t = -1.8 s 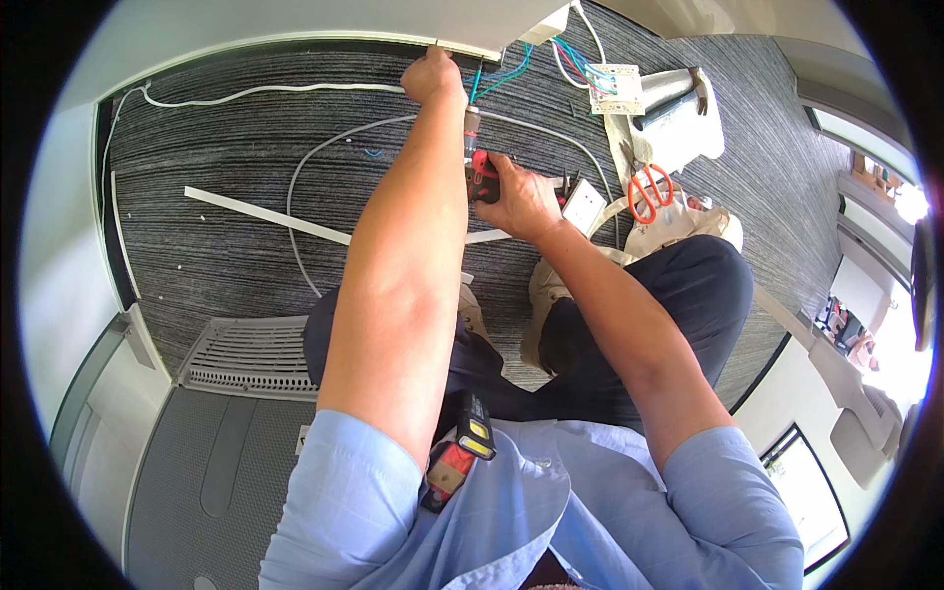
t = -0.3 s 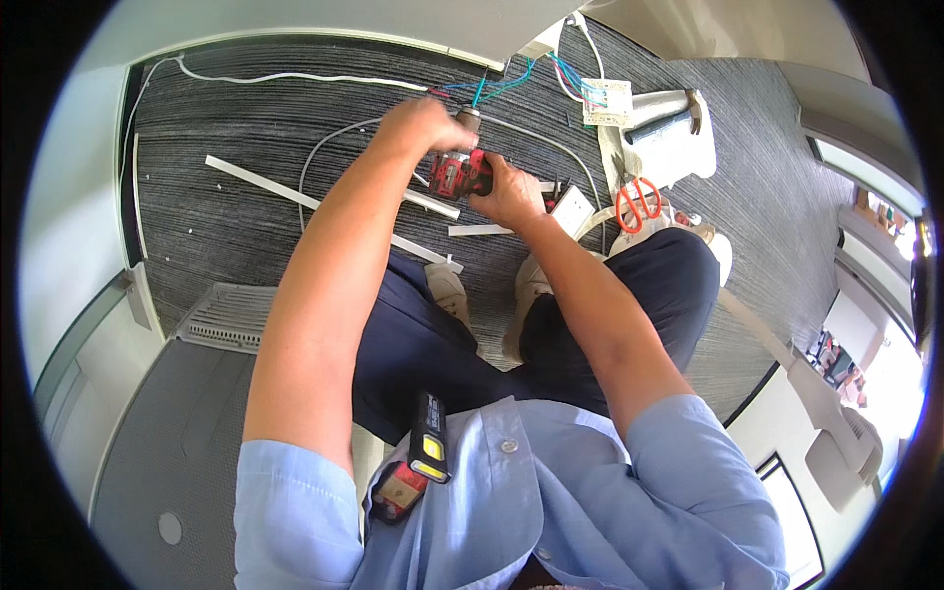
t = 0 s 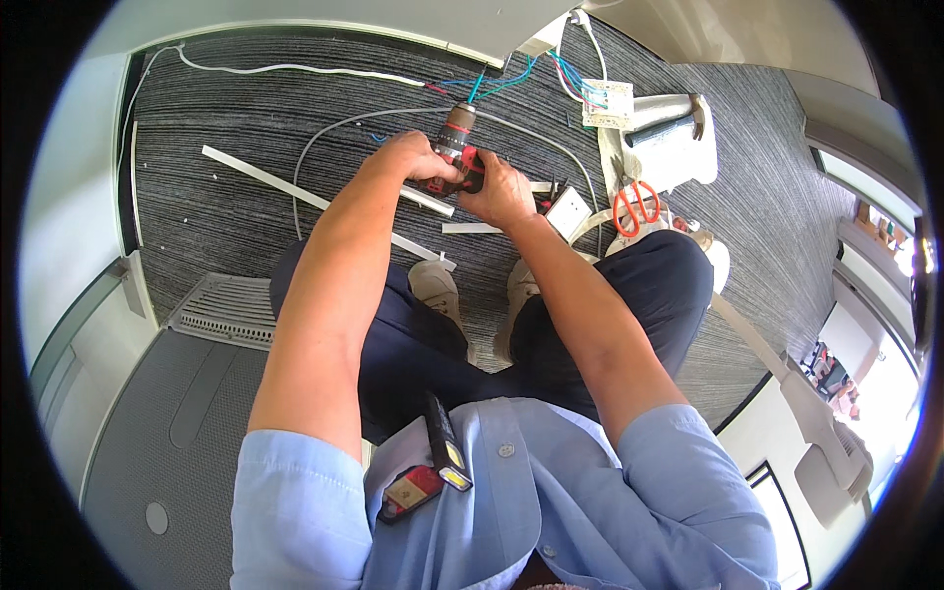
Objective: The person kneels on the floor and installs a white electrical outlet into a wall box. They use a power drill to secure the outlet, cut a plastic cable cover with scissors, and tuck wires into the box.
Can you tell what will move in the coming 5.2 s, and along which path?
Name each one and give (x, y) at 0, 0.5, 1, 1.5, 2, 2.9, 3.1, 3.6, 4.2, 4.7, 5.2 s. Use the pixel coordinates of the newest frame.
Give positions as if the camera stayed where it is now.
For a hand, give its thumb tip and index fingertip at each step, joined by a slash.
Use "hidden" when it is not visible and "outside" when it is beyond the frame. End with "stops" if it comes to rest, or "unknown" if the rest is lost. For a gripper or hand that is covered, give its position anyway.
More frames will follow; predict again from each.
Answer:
red and black cordless drill: (456, 159) (452, 156) (457, 152) (461, 145) (462, 144) (462, 143) (462, 142) (457, 151) (431, 183) (421, 191) (417, 192)
left hand: (457, 183)/(426, 169) (453, 181)/(421, 166) (467, 175)/(426, 161) (469, 167)/(428, 155) (470, 167)/(431, 150) (470, 169)/(432, 148) (469, 168)/(432, 148) (458, 175)/(434, 161) (406, 40)/(417, 41) (396, 35)/(404, 36) (418, 37)/(436, 45)
right hand: (464, 194)/(480, 158) (463, 193)/(474, 167) (469, 188)/(483, 154) (472, 181)/(486, 136) (473, 180)/(489, 147) (473, 177)/(490, 135) (473, 181)/(496, 135) (473, 189)/(488, 153) (468, 217)/(476, 158) (462, 224)/(464, 162) (464, 217)/(461, 159)

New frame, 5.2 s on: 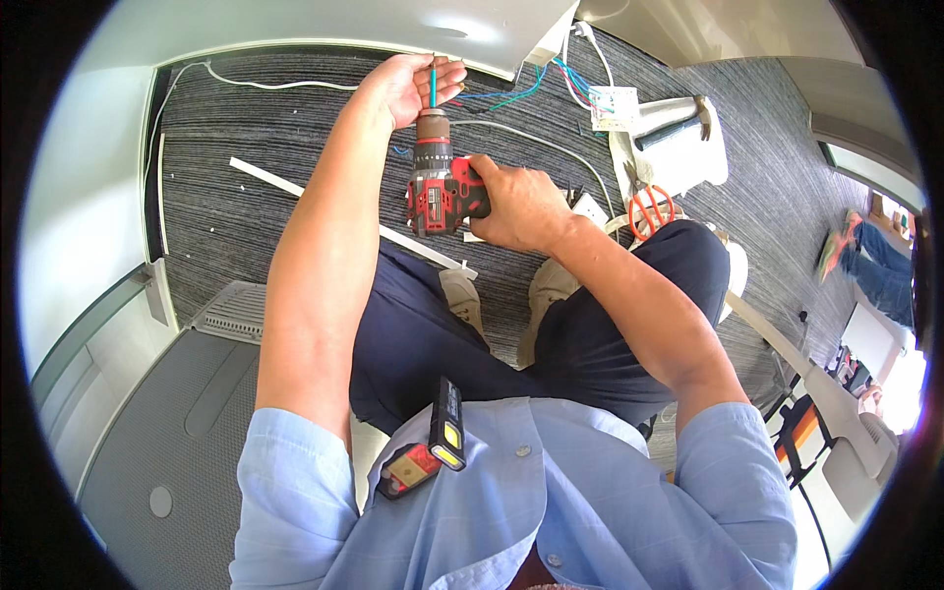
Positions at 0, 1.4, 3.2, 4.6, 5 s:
red and black cordless drill: (437, 196) (446, 181) (452, 162) (461, 147) (447, 165)
left hand: (433, 52)/(449, 60) (461, 77)/(450, 79) (402, 133)/(428, 158) (404, 119)/(434, 143) (435, 84)/(434, 89)
right hand: (482, 218)/(477, 164) (466, 209)/(480, 177) (465, 194)/(478, 166) (466, 177)/(484, 133) (462, 193)/(475, 161)

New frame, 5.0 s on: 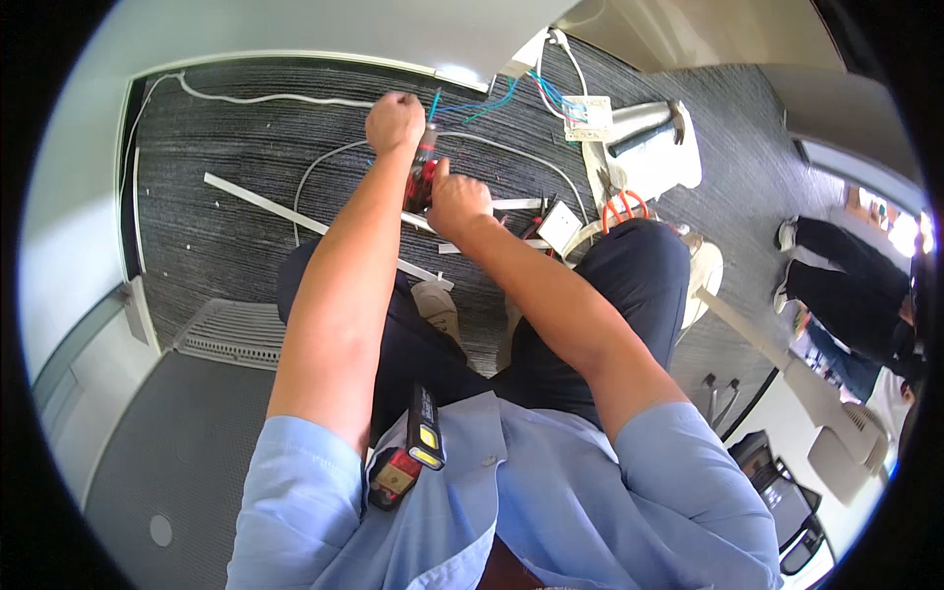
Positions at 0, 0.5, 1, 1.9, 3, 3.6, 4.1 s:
red and black cordless drill: (422, 177) (490, 221) (577, 224) (641, 218) stops
short white plastic cable cover: (416, 221) (416, 221) (416, 221) (416, 221) (453, 209) (491, 137) (475, 74)
left hand: (409, 96)/(408, 101) (425, 68)/(432, 69) (409, 62)/(414, 64) (396, 71)/(395, 69) (417, 68)/(418, 71) (423, 80)/(414, 83) (473, 93)/(453, 97)
right hand: (437, 206)/(449, 172) (527, 249)/(528, 209) (595, 238)/(607, 213) (624, 238)/(659, 232) (470, 244)/(472, 246) (491, 174)/(481, 161) (477, 106)/(467, 102)

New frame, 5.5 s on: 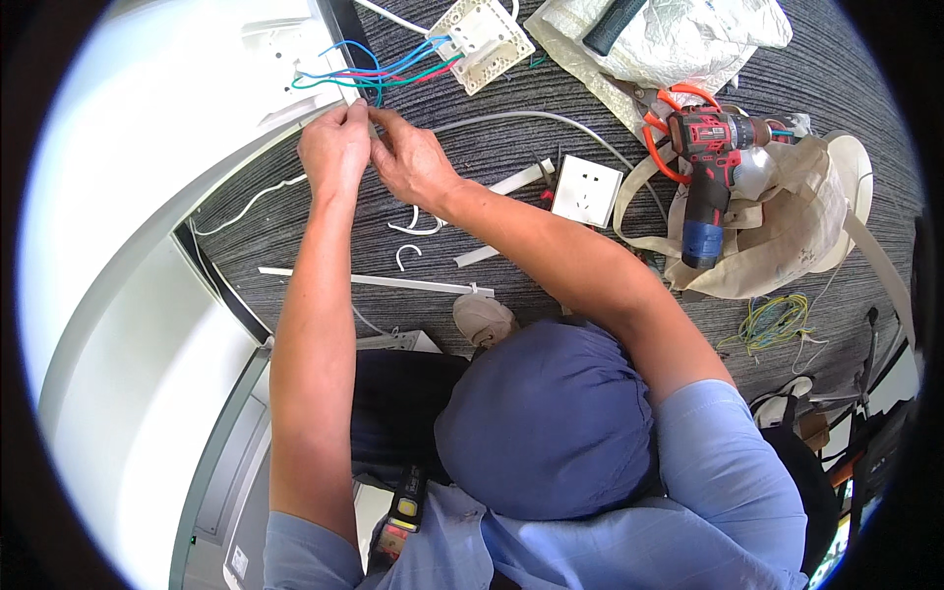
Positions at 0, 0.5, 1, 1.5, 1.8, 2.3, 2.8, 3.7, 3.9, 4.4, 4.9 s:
orange-handled scissors: (661, 114) (661, 114) (661, 114) (661, 114) (661, 114) (661, 114) (655, 115) (655, 116) (657, 120) (664, 135) (231, 463)
short white plastic cable cover: (342, 74) (344, 72) (346, 80) (349, 79) (349, 82) (322, 201) (408, 183) (369, 187) (385, 170) (387, 161) (244, 164)
left hand: (360, 99)/(359, 117) (363, 99)/(360, 117) (364, 105)/(365, 119) (362, 104)/(369, 119) (357, 110)/(364, 123) (317, 221)/(326, 217) (363, 229)/(405, 213) (319, 253)/(349, 232) (339, 232)/(362, 210) (345, 220)/(364, 198) (226, 240)/(217, 205)
right hand: (371, 140)/(372, 112) (374, 139)/(374, 110) (373, 137)/(373, 111) (370, 144)/(375, 114) (370, 152)/(374, 120) (361, 276)/(352, 235) (669, 124)/(678, 97) (662, 121)/(685, 95) (671, 134)/(689, 97) (652, 144)/(670, 106) (255, 510)/(291, 264)

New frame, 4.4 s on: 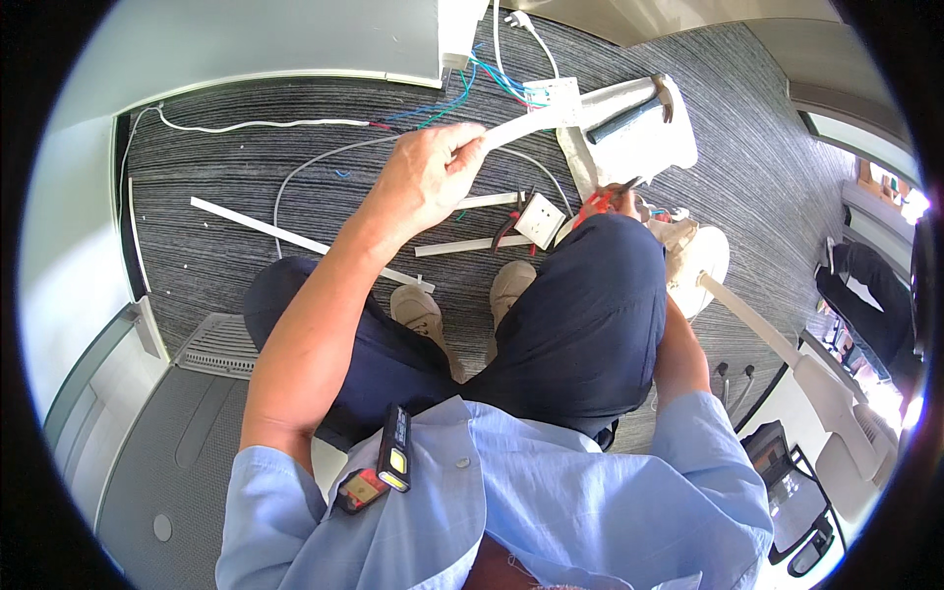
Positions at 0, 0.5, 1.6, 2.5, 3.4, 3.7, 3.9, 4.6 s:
orange-handled scissors: (605, 198) (627, 167) (498, 179) (491, 177) (492, 183) (487, 184) (486, 178) (493, 183)
short white plastic cable cover: (504, 133) (486, 69) (457, 90) (458, 85) (444, 101) stops
left hand: (481, 146)/(479, 144) (463, 91)/(467, 70) (438, 106)/(442, 86) (438, 105)/(439, 94) (428, 94)/(417, 108) (426, 78)/(422, 123) (420, 74)/(426, 124) (428, 76)/(434, 136)
right hand: (592, 202)/(610, 183) (635, 193)/(591, 134) (467, 185)/(492, 182) (459, 183)/(487, 178) (460, 187)/(497, 219) (451, 192)/(481, 205) (451, 186)/(477, 195) (457, 185)/(483, 178)

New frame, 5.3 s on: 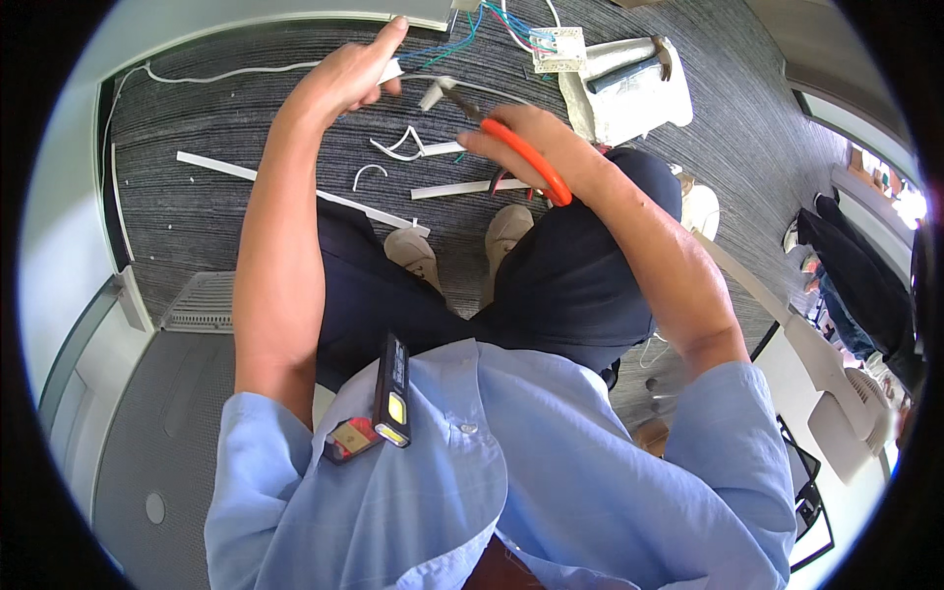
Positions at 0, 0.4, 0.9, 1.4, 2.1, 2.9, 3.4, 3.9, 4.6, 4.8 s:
orange-handled scissors: (499, 131) (535, 141) (534, 119) (515, 114) (523, 108) (535, 104) stops
short white plastic cable cover: (388, 69) (413, 67) (406, 44) (433, 29) (441, 21) (437, 22) stops
small white plastic cover offcut: (435, 93) (508, 69) stops
left hand: (411, 25)/(392, 82) (421, 67)/(414, 68) (408, 48)/(396, 46) (435, 32)/(423, 40) (444, 38)/(422, 46) (449, 32)/(430, 40) (448, 31)/(428, 38) (436, 33)/(426, 38) (419, 25)/(418, 32) (419, 24)/(424, 26)
right hand: (464, 141)/(495, 150) (514, 142)/(549, 141) (529, 119)/(543, 105) (518, 123)/(528, 105) (519, 108)/(527, 98) (440, 14)/(439, 19) (446, 12)/(444, 11) (442, 14)/(442, 12) (441, 17)/(438, 25) (443, 17)/(438, 26)

